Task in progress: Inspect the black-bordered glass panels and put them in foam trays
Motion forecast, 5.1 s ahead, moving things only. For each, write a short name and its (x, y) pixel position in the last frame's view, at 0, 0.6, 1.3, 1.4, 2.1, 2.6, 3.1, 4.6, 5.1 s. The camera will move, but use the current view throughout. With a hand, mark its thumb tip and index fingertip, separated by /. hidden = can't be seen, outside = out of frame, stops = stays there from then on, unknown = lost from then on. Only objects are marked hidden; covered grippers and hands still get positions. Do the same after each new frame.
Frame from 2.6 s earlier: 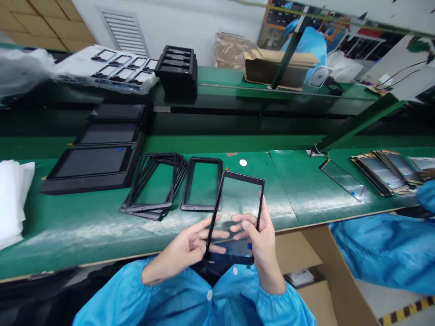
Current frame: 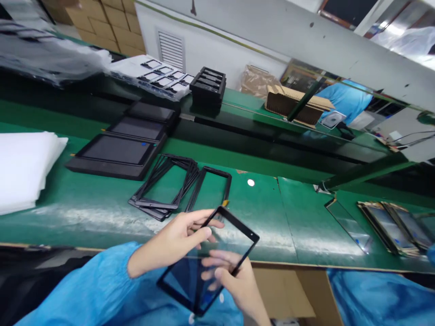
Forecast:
black-bordered glass panel: (208, 261) (209, 266) (109, 153) (104, 152) (116, 150) stops
black-bordered glass panel: (349, 225) (349, 225) (349, 225) (349, 225) (359, 224) (296, 238) (293, 263) (219, 256) (248, 272)
black plastic bezel frame: (165, 184) (165, 184) (165, 184) (165, 184) (165, 184) (172, 184) (213, 205) (222, 245) (218, 262)
left hand: (212, 227)/(223, 216) (204, 225)/(213, 219) (79, 132)/(79, 130) (72, 128)/(73, 130) unknown
right hand: (215, 267)/(212, 250) (245, 236)/(243, 229) (224, 239)/(213, 234) (230, 240)/(219, 236) (333, 216)/(343, 214) (276, 251)/(282, 235) (273, 260)/(295, 245) (234, 246)/(249, 225) (258, 229)/(254, 213)

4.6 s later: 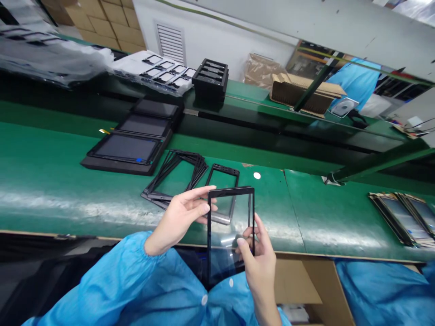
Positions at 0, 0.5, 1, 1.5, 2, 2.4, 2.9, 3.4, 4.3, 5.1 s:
black-bordered glass panel: (231, 237) (245, 250) (267, 255) (238, 236) (243, 236) (238, 243) (222, 247) (234, 251) (228, 233) (210, 248)
black plastic bezel frame: (230, 235) (228, 250) (230, 254) (224, 238) (225, 240) (226, 246) (211, 252) (222, 255) (223, 235) (211, 249)
left hand: (212, 205)/(213, 188) (216, 218)/(218, 205) (216, 222)/(219, 210) (211, 211)/(206, 202) (207, 215)/(199, 203) (221, 223)/(229, 219) (232, 232)/(243, 233) (222, 221)/(226, 218) (205, 211)/(201, 200) (217, 228)/(230, 222)
right hand: (242, 235)/(256, 216) (265, 219)/(260, 204) (260, 220)/(254, 217) (268, 225)/(256, 233) (278, 226)/(261, 232) (262, 234)/(256, 230) (246, 235)/(238, 222) (258, 220)/(244, 237) (264, 225)/(258, 216) (245, 227)/(243, 224)

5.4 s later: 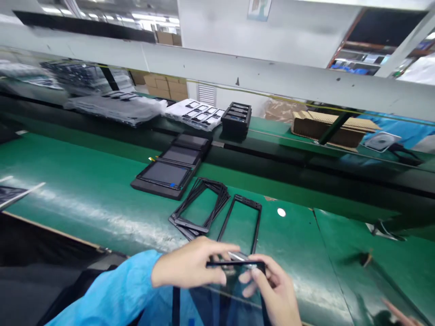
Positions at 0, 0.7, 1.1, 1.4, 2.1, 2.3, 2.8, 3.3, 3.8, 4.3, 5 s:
black-bordered glass panel: (219, 297) (181, 152) stops
black plastic bezel frame: (219, 297) (181, 152) stops
black-bordered glass panel: (391, 294) (391, 294) (391, 294) (391, 294) outside outside (309, 322) (309, 311) (297, 295) (321, 320) (315, 325)
black plastic bezel frame: (199, 207) (199, 207) (199, 207) (201, 206) (237, 223) (255, 247) (262, 273) (264, 292) (262, 289) (258, 310) (257, 317)
left hand: (226, 279)/(242, 252) (178, 158)/(182, 156) (192, 160)/(192, 155) (219, 187)/(220, 185) (242, 195)/(243, 187) (250, 213)/(253, 197) (249, 250)/(255, 232) (251, 254)/(252, 230) (251, 251)/(250, 227) (250, 268)/(253, 248) (258, 288)/(276, 261)
right hand: (255, 266)/(250, 260) (276, 250)/(286, 237) (280, 255)/(284, 241) (325, 262)/(325, 251) outside outside/(365, 317) (285, 292)/(294, 270) (281, 293)/(295, 271) (277, 292)/(290, 269) (303, 276)/(293, 264) (272, 274)/(268, 272)

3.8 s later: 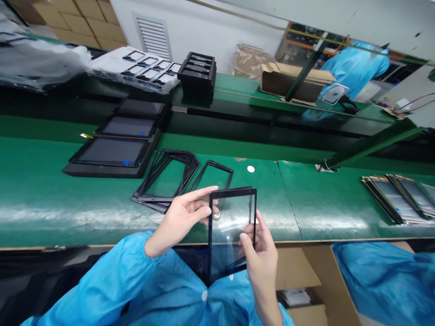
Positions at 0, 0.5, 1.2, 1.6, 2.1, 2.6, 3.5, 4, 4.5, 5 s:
black-bordered glass panel: (232, 235) (240, 250) (239, 254) (237, 232) (237, 234) (225, 245) (230, 252) (226, 236) (223, 234) (213, 238)
black plastic bezel frame: (231, 234) (230, 250) (230, 254) (229, 233) (229, 236) (222, 246) (223, 254) (222, 237) (221, 235) (213, 239)
left hand: (215, 208)/(216, 188) (216, 222)/(220, 205) (226, 235)/(241, 210) (212, 211)/(205, 200) (209, 211)/(200, 201) (224, 225)/(232, 223) (219, 217)/(224, 208) (210, 215)/(212, 206) (209, 212)/(217, 195) (215, 218)/(220, 213)
right hand: (244, 232)/(255, 213) (262, 215)/(256, 208) (236, 221)/(234, 220) (276, 220)/(262, 228) (278, 223)/(262, 220) (259, 232)/(252, 227) (266, 219)/(249, 226) (271, 216)/(262, 209) (257, 222)/(255, 217) (249, 220)/(246, 217)

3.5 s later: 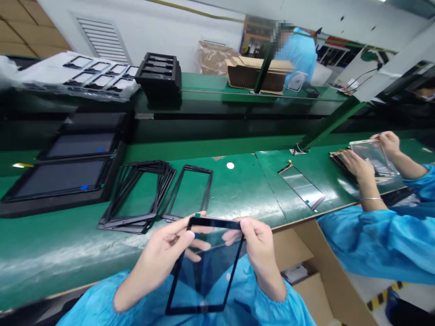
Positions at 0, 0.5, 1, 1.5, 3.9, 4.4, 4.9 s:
black-bordered glass panel: (205, 265) (204, 246) (202, 245) (196, 251) (91, 129) stops
black plastic bezel frame: (205, 265) (204, 246) (202, 245) (196, 251) (91, 129) stops
left hand: (196, 226)/(204, 214) (187, 227)/(189, 216) (186, 223)/(192, 204) (194, 228)/(201, 220) unknown
right hand: (244, 217)/(231, 227) (251, 211)/(243, 206) (238, 221)/(237, 215) (230, 221)/(229, 217) unknown

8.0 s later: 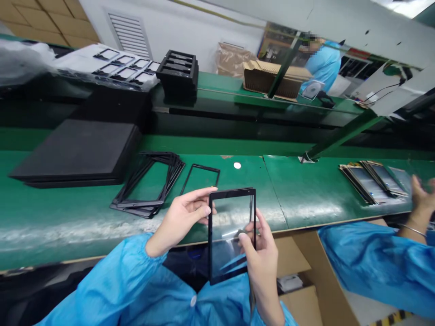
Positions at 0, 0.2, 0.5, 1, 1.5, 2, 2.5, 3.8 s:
black-bordered glass panel: (232, 235) (233, 233) (233, 236) (234, 252) (223, 244) (227, 236) (223, 240) (231, 248)
black plastic bezel frame: (231, 234) (231, 232) (231, 237) (227, 253) (219, 245) (220, 239) (219, 243) (221, 251)
left hand: (214, 207)/(216, 190) (215, 207)/(215, 189) (216, 209)/(216, 194) (211, 221)/(212, 207) (218, 226)/(227, 211) (205, 213)/(199, 201) (212, 219)/(221, 211) (217, 226)/(223, 209)
right hand: (242, 231)/(255, 211) (242, 230)/(255, 212) (250, 228)/(261, 209) (257, 217)/(253, 214) (253, 223)/(241, 224) (267, 221)/(259, 234) (257, 230)/(252, 225) (252, 222)/(240, 230)

